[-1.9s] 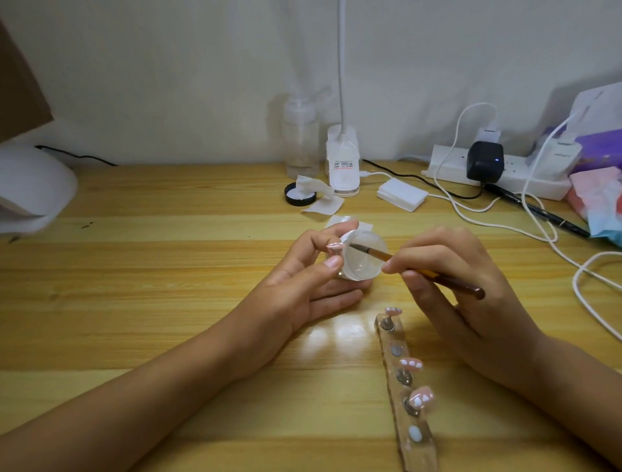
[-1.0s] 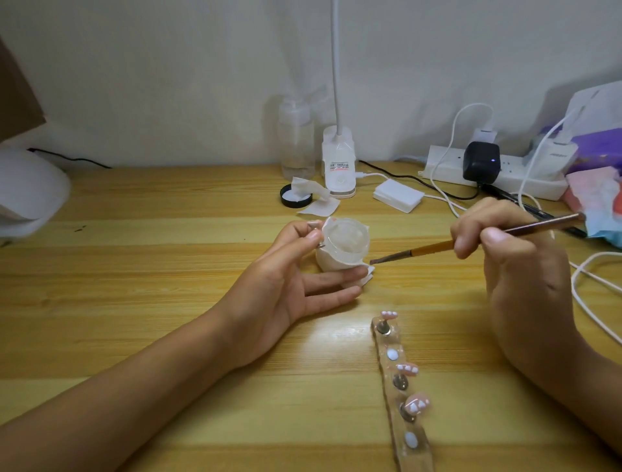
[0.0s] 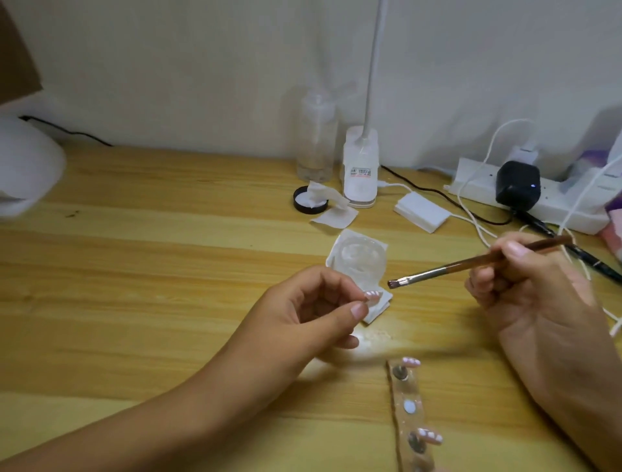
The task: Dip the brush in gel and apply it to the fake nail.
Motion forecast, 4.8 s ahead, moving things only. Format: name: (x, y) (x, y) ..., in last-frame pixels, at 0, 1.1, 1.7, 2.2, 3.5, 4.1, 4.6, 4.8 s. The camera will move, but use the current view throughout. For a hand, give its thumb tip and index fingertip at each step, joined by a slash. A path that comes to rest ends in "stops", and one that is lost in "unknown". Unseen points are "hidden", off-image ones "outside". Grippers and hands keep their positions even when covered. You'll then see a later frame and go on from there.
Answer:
brown-handled nail brush: (480, 261) (484, 263) (470, 268) (470, 263) (474, 280) (473, 282) (478, 282) (471, 285)
small pink dotted fake nail on metal peg: (372, 295) (370, 292) (368, 295) (372, 304) (381, 317) (389, 330) stops
left hand: (365, 312)/(372, 305) (374, 320)/(374, 315) (374, 323)/(366, 324) (374, 332)/(372, 321) (373, 334)/(384, 329) (379, 351)/(385, 341) (377, 350)/(383, 339) (375, 348)/(385, 337)
right hand: (507, 252)/(500, 244) (514, 249)/(508, 246) (504, 255)/(494, 257) (503, 252)/(489, 252) (504, 253)/(491, 263) (502, 250)/(492, 264) (509, 251)/(499, 265) (497, 254)/(486, 267)

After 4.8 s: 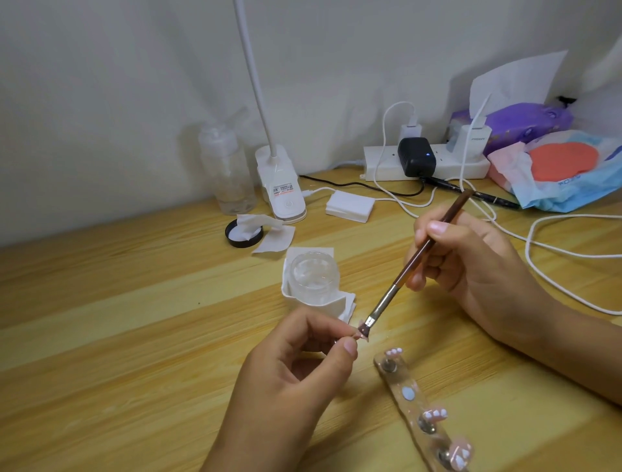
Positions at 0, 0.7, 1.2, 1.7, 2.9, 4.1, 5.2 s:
brown-handled nail brush: (416, 260) (421, 250) (421, 250) (416, 244) (414, 263) (410, 261) (410, 238)
small pink dotted fake nail on metal peg: (363, 334) (360, 322) (357, 317) (360, 323) (367, 335) (359, 333) (391, 371)
left hand: (359, 359)/(364, 341) (361, 348)/(367, 332) (361, 349)/(368, 329) (370, 354)/(366, 331) (367, 357)/(372, 349) (380, 363)/(372, 341) (412, 392)/(396, 385)
right hand: (425, 225)/(421, 240) (441, 219)/(430, 234) (433, 221)/(425, 234) (431, 214)/(416, 224) (419, 231)/(422, 236) (416, 230)/(421, 232) (424, 215)/(421, 216)

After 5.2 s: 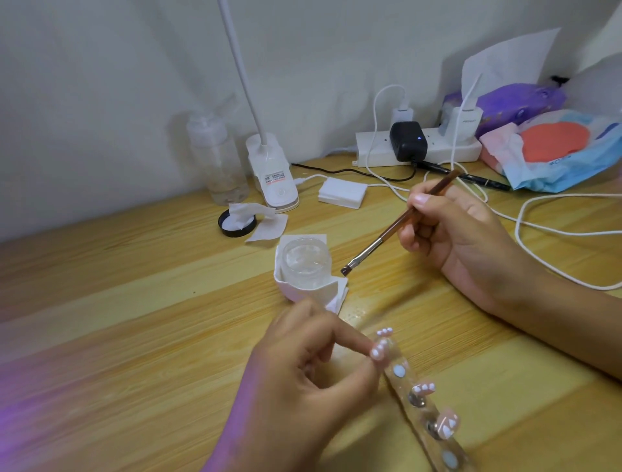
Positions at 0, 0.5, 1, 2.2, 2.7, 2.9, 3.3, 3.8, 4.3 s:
brown-handled nail brush: (400, 221) (400, 222) (404, 217) (391, 246) (404, 267) (404, 272) (411, 218) (398, 209) (399, 213)
small clear gel jar wrapped in tissue: (306, 266) (306, 266) (306, 266) (315, 269) (326, 274) (330, 277) (313, 268) (299, 263) (298, 263)
small pink dotted fake nail on metal peg: (380, 348) (406, 361) stops
small pink dotted fake nail on metal peg: (424, 388) (424, 388) (432, 403) (264, 262) (277, 265) (278, 264) (258, 257) (245, 252) (246, 253)
left hand: (400, 368)/(386, 362) (415, 395)/(409, 380) (429, 398)/(438, 399) (276, 278)/(300, 276) (291, 278)/(313, 286) (292, 272)/(314, 288) (271, 273)/(292, 276) (259, 267)/(281, 266) (257, 263)/(279, 264)
right hand: (414, 198)/(410, 199) (415, 198)/(411, 199) (417, 193)/(414, 192) (398, 238)/(376, 239) (401, 263)/(378, 266) (396, 269)/(375, 272) (427, 204)/(405, 211) (420, 193)/(400, 199) (420, 197)/(401, 204)

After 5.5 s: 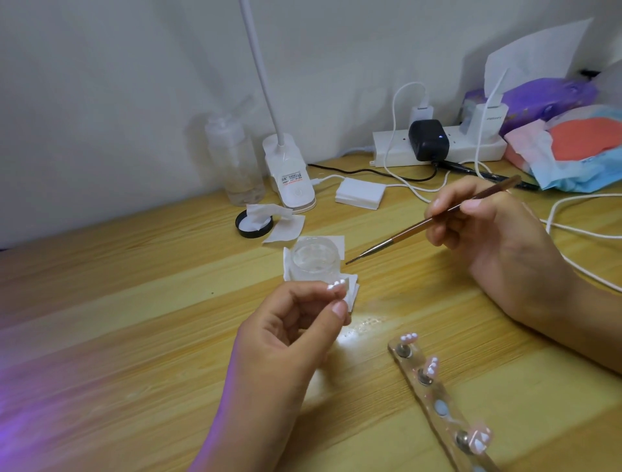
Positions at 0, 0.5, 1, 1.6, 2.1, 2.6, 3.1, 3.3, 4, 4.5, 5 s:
brown-handled nail brush: (432, 220) (425, 240) (433, 226) (429, 243) (434, 234) (429, 235) (426, 239) (420, 239) (426, 213) (421, 232) (423, 228)
small pink dotted fake nail on metal peg: (336, 284) (359, 303) (354, 302) (359, 311) (363, 311) (366, 313) (364, 312) (360, 307) (347, 300) (357, 301) (361, 305)
left hand: (350, 311)/(347, 291) (364, 330)/(357, 317) (364, 327)/(354, 317) (369, 334)/(358, 325) (370, 334)/(359, 324) (367, 331)/(364, 327) (368, 329)/(363, 325) (365, 325)/(358, 320) (361, 323)/(352, 320) (368, 326)/(358, 320) (367, 330)/(356, 327)
right hand: (457, 208)/(441, 213) (445, 207)/(436, 223) (453, 195)/(445, 211) (441, 215)/(439, 224) (446, 206)/(443, 217) (438, 207)/(438, 220) (436, 206)/(435, 222) (429, 209)/(428, 224) (441, 197)/(423, 197) (442, 207)/(429, 217) (438, 203)/(429, 214)

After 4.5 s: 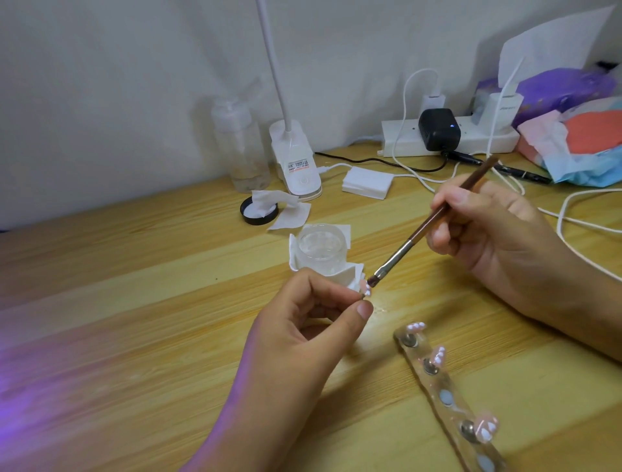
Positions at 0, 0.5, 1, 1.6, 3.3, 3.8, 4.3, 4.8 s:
brown-handled nail brush: (432, 220) (434, 216) (435, 219) (433, 224) (433, 207) (437, 200) (445, 189) (448, 203)
small pink dotted fake nail on metal peg: (365, 287) (369, 292) (372, 296) (366, 293) (459, 387) stops
large pink patterned fake nail on metal peg: (486, 428) (486, 428) (486, 428) (486, 428) (486, 428) (419, 350) (349, 268) (274, 246)
left hand: (376, 313)/(365, 307) (375, 317)/(363, 313) (380, 319)/(364, 319) (380, 315)/(363, 318) (468, 399)/(448, 403) unknown
right hand: (456, 195)/(441, 205) (450, 190)/(441, 201) (441, 188)/(434, 203) (444, 196)/(440, 207) (446, 185)/(437, 191) (448, 186)/(439, 185) (458, 188)/(436, 186) (458, 205)/(441, 198)

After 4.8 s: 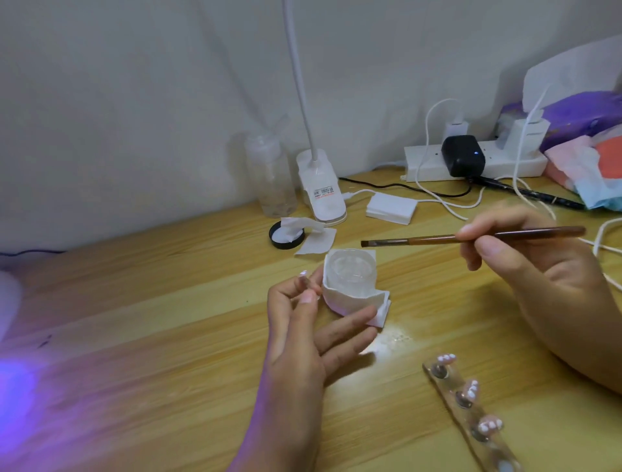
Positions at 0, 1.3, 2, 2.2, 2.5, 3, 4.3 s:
brown-handled nail brush: (473, 237) (452, 301) (487, 237) (486, 238) (468, 244) (476, 224) (480, 249)
small clear gel jar wrapped in tissue: (350, 278) (372, 292) (349, 276) stops
large pink patterned fake nail on metal peg: (304, 276) (341, 286) (307, 270) (307, 271) (306, 269) (316, 281) (379, 304)
left hand: (305, 280)/(331, 279) (340, 291)/(354, 294) (310, 280)/(329, 272) (310, 280)/(329, 274) (311, 275)/(328, 271) (337, 281)/(332, 289) (382, 327)/(386, 317)
right hand: (484, 239)/(466, 233) (453, 296)/(425, 307) (503, 223)/(481, 227) (500, 237)/(472, 221) (488, 249)/(457, 245) (495, 214)/(476, 218) (482, 235)/(481, 244)

